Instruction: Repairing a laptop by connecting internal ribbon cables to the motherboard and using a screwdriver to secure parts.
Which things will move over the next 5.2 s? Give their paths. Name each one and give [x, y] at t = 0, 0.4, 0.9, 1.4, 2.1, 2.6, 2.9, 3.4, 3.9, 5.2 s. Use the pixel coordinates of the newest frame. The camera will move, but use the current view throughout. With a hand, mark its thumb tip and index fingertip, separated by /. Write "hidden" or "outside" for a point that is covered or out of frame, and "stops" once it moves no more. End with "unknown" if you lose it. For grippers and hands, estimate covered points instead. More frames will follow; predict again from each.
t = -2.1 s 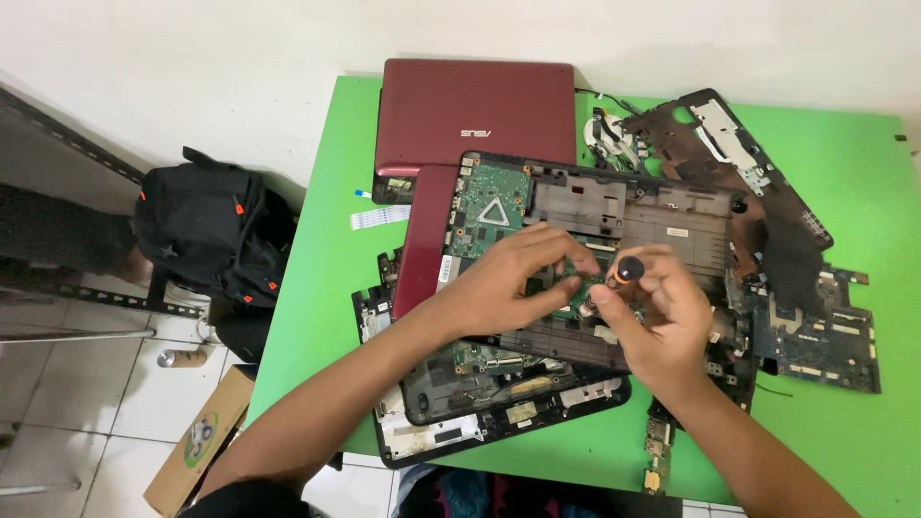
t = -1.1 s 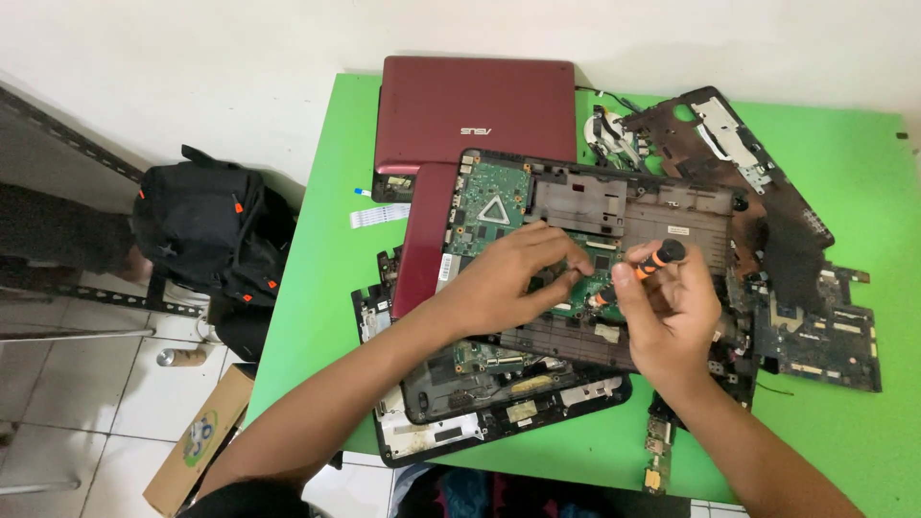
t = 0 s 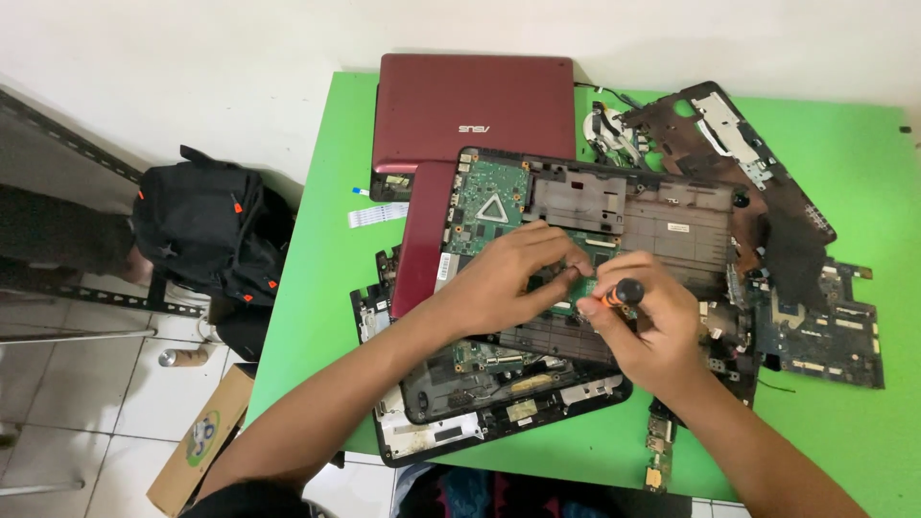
orange and black screwdriver: [616, 296] [629, 268] [625, 277] [607, 264] [617, 275] [615, 281] [612, 277] [602, 275] [604, 268] [600, 268]
left hand: [581, 273]/[585, 274] [580, 267]/[586, 270] [589, 306]/[597, 278] [587, 298]/[593, 269] [585, 300]/[593, 280] [590, 314]/[593, 286] [589, 308]/[592, 289] [590, 309]/[589, 289] [587, 302]/[596, 285] [579, 291]/[604, 277]
right hand: [580, 298]/[595, 294] [605, 269]/[617, 270] [594, 283]/[611, 275] [608, 276]/[605, 265] [599, 285]/[584, 274] [577, 288]/[605, 279] [611, 280]/[601, 268] [593, 286]/[599, 275] [597, 288]/[610, 260] [597, 284]/[608, 254]

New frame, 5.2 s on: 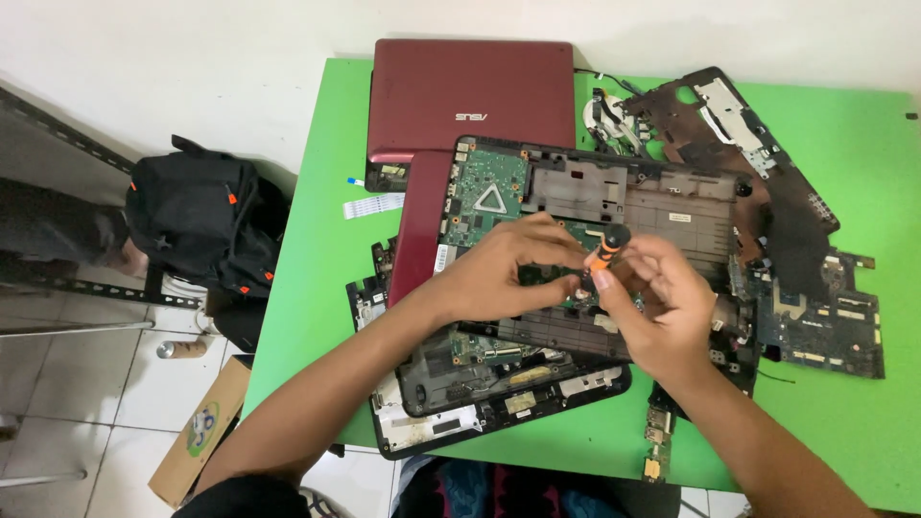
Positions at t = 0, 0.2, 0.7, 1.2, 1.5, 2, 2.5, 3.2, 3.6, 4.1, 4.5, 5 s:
orange and black screwdriver: [600, 259] [615, 272] [607, 263] [625, 274] [618, 266] [621, 282] [634, 261] [671, 241] [661, 243] [620, 258] stops
left hand: [578, 282]/[604, 269] [591, 297]/[602, 278] [582, 262]/[587, 262] [582, 264]/[590, 268] [581, 260]/[589, 264] [581, 262]/[591, 266] [577, 261]/[586, 266] [560, 298]/[568, 308] [561, 276]/[576, 268] [569, 264]/[570, 267] stops
right hand: [596, 275]/[608, 245] [589, 280]/[605, 255] [594, 276]/[607, 245] [602, 277]/[609, 259] [603, 274]/[612, 240] [581, 287]/[600, 266] [624, 266]/[644, 247] [676, 241]/[685, 247] [662, 241]/[672, 246] [617, 261]/[622, 247] [617, 262]/[622, 248] [608, 275]/[616, 257]

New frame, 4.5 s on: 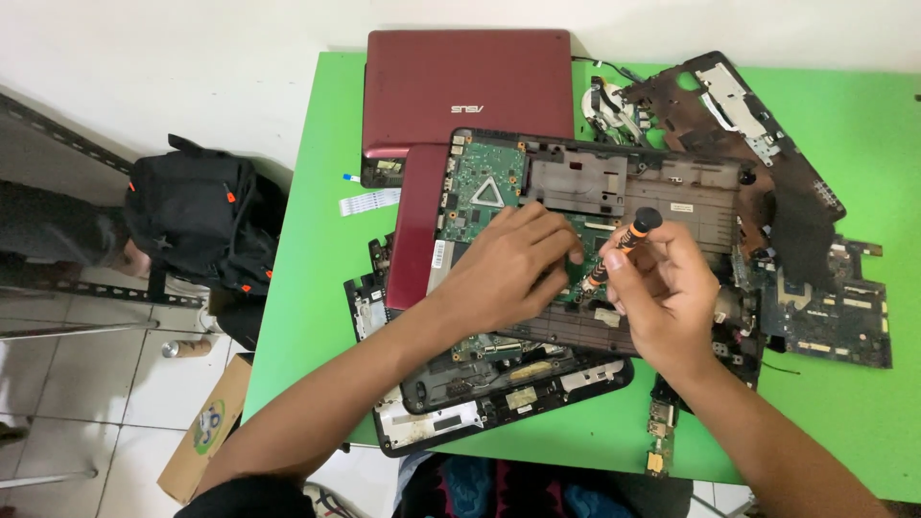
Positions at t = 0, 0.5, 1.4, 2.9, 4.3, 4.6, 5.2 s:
orange and black screwdriver: [619, 250] [616, 255] [622, 262] [604, 251] [593, 277] [602, 269] [634, 264]
left hand: [569, 258]/[568, 261] [570, 260]/[569, 262] [568, 258]/[567, 263] [591, 287]/[590, 267] [584, 307]/[590, 268] [585, 301]/[594, 271] [577, 248]/[583, 245]
right hand: [615, 255]/[620, 240] [606, 268]/[614, 249] [603, 269]/[620, 254] [605, 269]/[613, 222] [578, 286]/[597, 258] [600, 277]/[596, 256] [619, 261]/[624, 251]

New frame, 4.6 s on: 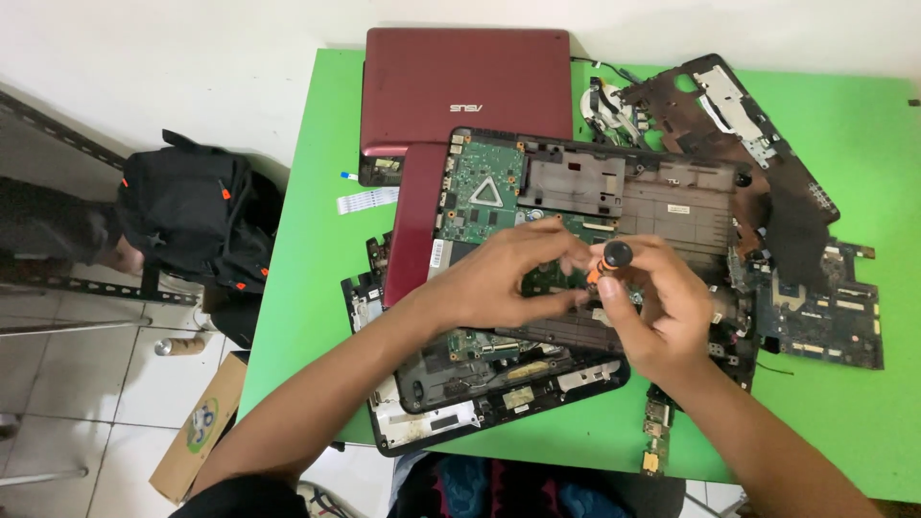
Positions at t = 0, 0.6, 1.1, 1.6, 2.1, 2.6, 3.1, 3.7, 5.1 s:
orange and black screwdriver: [602, 269] [633, 265] [623, 261] [624, 259] [598, 254] [592, 263] [598, 260] [608, 276] [607, 257]
left hand: [584, 301]/[593, 271] [577, 249]/[582, 245] [582, 262]/[585, 257] [583, 270]/[588, 264] [590, 293]/[598, 251] [585, 296]/[588, 258] [588, 295]/[593, 271] [590, 306]/[580, 282] [591, 295]/[600, 268]
right hand: [600, 277]/[596, 256] [618, 261]/[623, 252] [608, 262]/[611, 249] [607, 263]/[610, 249] [594, 271]/[609, 221] [587, 277]/[593, 249] [599, 272]/[607, 221] [577, 287]/[594, 263] [601, 266]/[606, 233]

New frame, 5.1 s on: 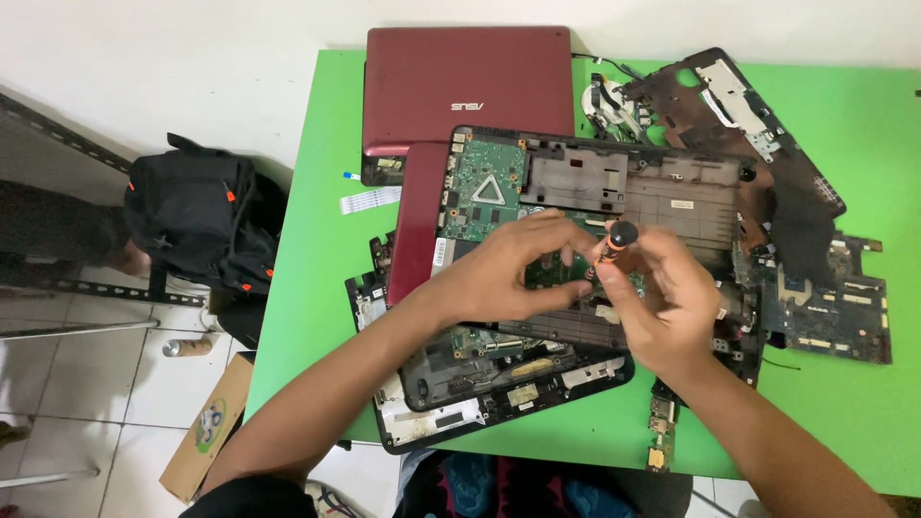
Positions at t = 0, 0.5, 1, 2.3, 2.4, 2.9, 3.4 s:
right hand: [601, 262]/[605, 229] [606, 265]/[606, 235] [606, 265]/[606, 235] [586, 280]/[599, 249] [597, 270]/[607, 248] [594, 268]/[604, 243] [582, 283]/[593, 245]

